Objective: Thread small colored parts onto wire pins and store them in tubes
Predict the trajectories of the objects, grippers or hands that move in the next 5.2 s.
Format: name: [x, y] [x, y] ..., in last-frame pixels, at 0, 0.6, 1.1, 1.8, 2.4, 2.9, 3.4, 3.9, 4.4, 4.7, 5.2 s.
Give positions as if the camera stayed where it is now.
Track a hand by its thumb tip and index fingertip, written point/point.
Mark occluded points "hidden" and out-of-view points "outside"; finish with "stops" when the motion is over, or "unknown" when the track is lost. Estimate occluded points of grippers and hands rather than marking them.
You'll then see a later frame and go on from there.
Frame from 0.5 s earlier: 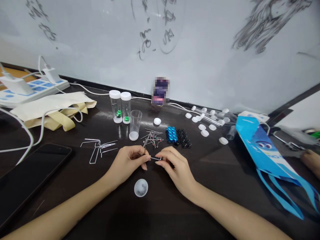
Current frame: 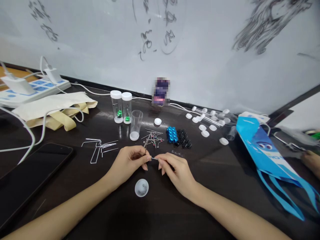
bent wire pin: [150, 157] [150, 158] [150, 159] [151, 158] [142, 148] [144, 147] [140, 146] [130, 141] [132, 141] stops
white tube cap: [158, 121] [158, 121] [158, 121] [158, 121] [158, 121] [158, 121] [156, 118] [146, 153] stops
left hand: [152, 156]/[150, 162] [152, 157]/[151, 163] [152, 156]/[150, 160] [153, 158]/[152, 161] [144, 149]/[151, 154] [145, 152]/[151, 153] [144, 148]/[141, 148] [133, 143]/[132, 145] [135, 143]/[133, 146] stops
right hand: [162, 160]/[154, 160] [163, 160]/[155, 156] [161, 163]/[153, 162] [159, 159]/[154, 164] [154, 112]/[150, 115] [155, 106]/[153, 105] [154, 116]/[155, 115] [147, 133]/[142, 130] [128, 102]/[121, 92] [129, 99]/[122, 93] [129, 98]/[123, 93]

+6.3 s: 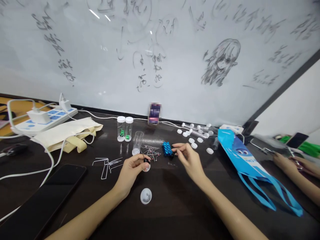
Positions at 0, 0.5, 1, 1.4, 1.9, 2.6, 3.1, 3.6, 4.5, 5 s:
small black plastic part: [174, 153] [153, 159] [155, 160] [153, 166] stops
left hand: [150, 163]/[150, 160] [148, 161]/[148, 161] [148, 162]/[147, 161] [148, 165]/[147, 163] [149, 165]/[147, 163] [149, 166]/[147, 164] [150, 168]/[148, 165] [152, 167]/[151, 163] [152, 169]/[148, 166] [152, 168]/[148, 165]
right hand: [177, 150]/[178, 153] [158, 159]/[150, 156] [159, 164]/[153, 157] [156, 168]/[154, 164] [155, 168]/[153, 166] stops

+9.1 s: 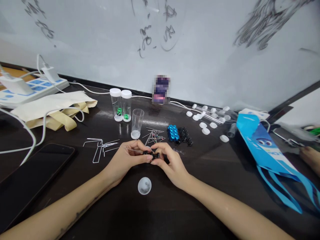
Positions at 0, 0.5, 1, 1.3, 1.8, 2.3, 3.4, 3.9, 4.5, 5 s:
right hand: [153, 159]/[152, 150] [157, 156]/[152, 149] [154, 161]/[155, 148] [154, 159]/[152, 151] [152, 159]/[155, 151] [152, 161]/[158, 157] [156, 155]/[159, 165] [154, 156]/[157, 163] [155, 154]/[158, 165] [151, 158]/[157, 156]

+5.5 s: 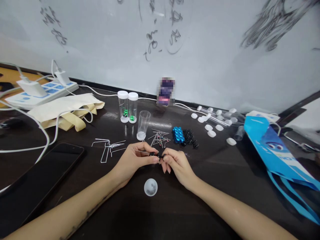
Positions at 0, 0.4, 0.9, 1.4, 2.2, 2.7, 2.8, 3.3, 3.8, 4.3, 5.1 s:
small black plastic part: [161, 157] [160, 156] [160, 156] [160, 157] [160, 157] [159, 156] [160, 157] [160, 156] [158, 152] stops
left hand: [159, 159]/[155, 153] [159, 159]/[155, 153] [159, 159]/[155, 153] [159, 159]/[155, 153] [159, 159]/[154, 152] [159, 159]/[155, 152] [159, 159]/[155, 153] [159, 160]/[155, 153] [156, 154]/[152, 148] stops
right hand: [161, 155]/[162, 164] [159, 156]/[162, 162] [159, 156]/[162, 164] [157, 160]/[162, 159] [158, 158]/[163, 163] [158, 157]/[160, 162] [157, 160]/[160, 159] [161, 156]/[160, 170] [169, 148]/[162, 149] [172, 149]/[160, 149] [175, 148]/[160, 149]

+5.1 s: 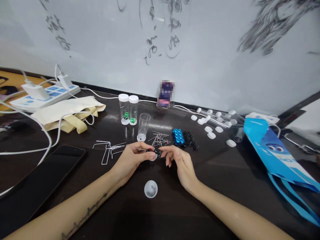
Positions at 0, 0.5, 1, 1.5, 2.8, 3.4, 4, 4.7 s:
small black plastic part: [158, 153] [158, 152] [159, 154] [158, 155] [159, 157] stops
left hand: [156, 155]/[153, 150] [156, 153]/[153, 148] [157, 155]/[154, 150] [157, 155]/[153, 149] [159, 159]/[155, 153] stops
right hand: [175, 149]/[160, 151] [175, 150]/[159, 150] [174, 149]/[159, 152] [173, 150]/[159, 151] [158, 159]/[160, 159] [160, 157]/[162, 165] [160, 157]/[163, 168] [158, 159]/[162, 164]

